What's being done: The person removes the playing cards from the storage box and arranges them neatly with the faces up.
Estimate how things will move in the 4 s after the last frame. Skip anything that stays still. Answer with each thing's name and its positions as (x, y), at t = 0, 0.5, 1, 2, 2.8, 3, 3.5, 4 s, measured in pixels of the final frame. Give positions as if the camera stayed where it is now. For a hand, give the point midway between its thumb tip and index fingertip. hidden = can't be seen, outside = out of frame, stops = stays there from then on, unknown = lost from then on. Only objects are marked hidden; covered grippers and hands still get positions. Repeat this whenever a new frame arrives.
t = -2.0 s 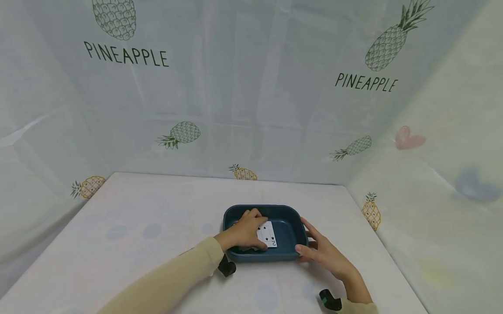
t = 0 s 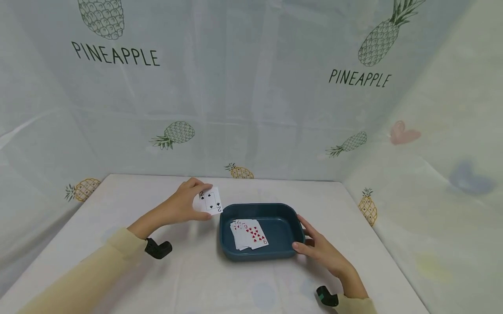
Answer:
two of spades playing card: (210, 201) (202, 217) (196, 215) (198, 218) stops
left hand: (210, 204) (201, 219) (196, 218) (198, 221) (198, 222) (198, 222) (200, 215) (216, 203)

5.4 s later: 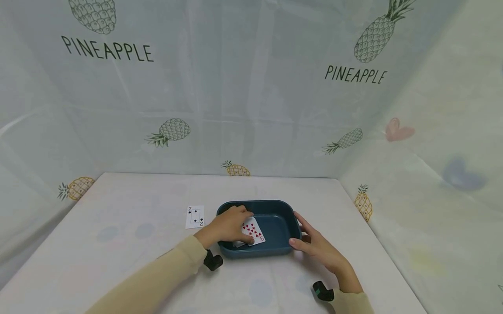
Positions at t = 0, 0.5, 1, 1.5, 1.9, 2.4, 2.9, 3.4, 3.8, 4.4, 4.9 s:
nine of hearts playing card: (253, 231) (254, 231) (255, 230) (256, 229) (257, 228) (257, 227) (255, 221) (237, 208) (224, 203) (203, 204) (189, 209)
left hand: (255, 231) (255, 235) (258, 234) (259, 231) (260, 229) (259, 229) (258, 223) (240, 211) (226, 205) (203, 207) (189, 211)

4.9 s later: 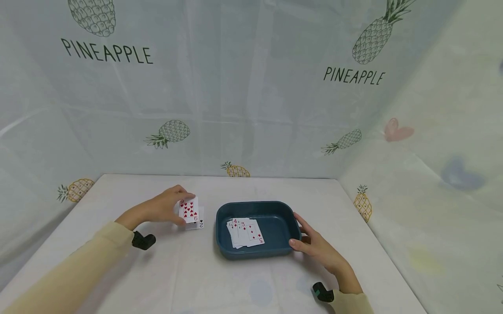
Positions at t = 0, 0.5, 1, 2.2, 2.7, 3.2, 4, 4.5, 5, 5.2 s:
nine of hearts playing card: (189, 210) (180, 216) (176, 219) stops
left hand: (189, 213) (179, 217) (176, 222) (175, 224) (176, 222) (188, 212) (224, 213) (243, 222) (253, 229) (254, 230)

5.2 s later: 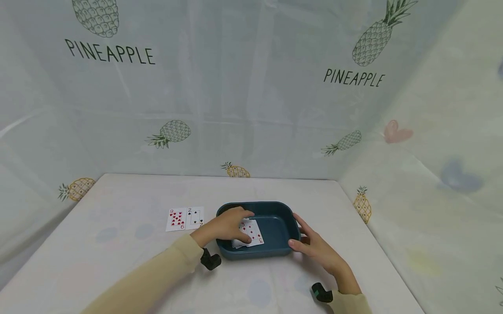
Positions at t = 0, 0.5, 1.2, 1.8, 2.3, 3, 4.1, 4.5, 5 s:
four of diamonds playing card: (252, 232) (253, 232) (254, 230) (255, 228) (252, 226) (240, 212) (192, 199) (177, 205) (165, 211)
left hand: (254, 230) (253, 236) (255, 234) (257, 232) (254, 229) (241, 215) (190, 201) (176, 207) (164, 215)

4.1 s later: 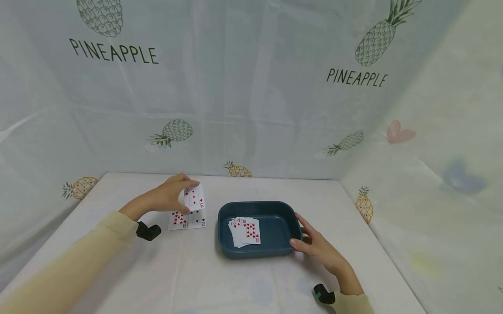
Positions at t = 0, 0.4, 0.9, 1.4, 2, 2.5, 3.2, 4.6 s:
four of diamonds playing card: (194, 198) (179, 204) (167, 210) (161, 215) (159, 218) (159, 219) (159, 219) (160, 224)
left hand: (193, 200) (178, 207) (167, 214) (160, 219) (156, 223) (156, 224) (156, 224) (213, 208)

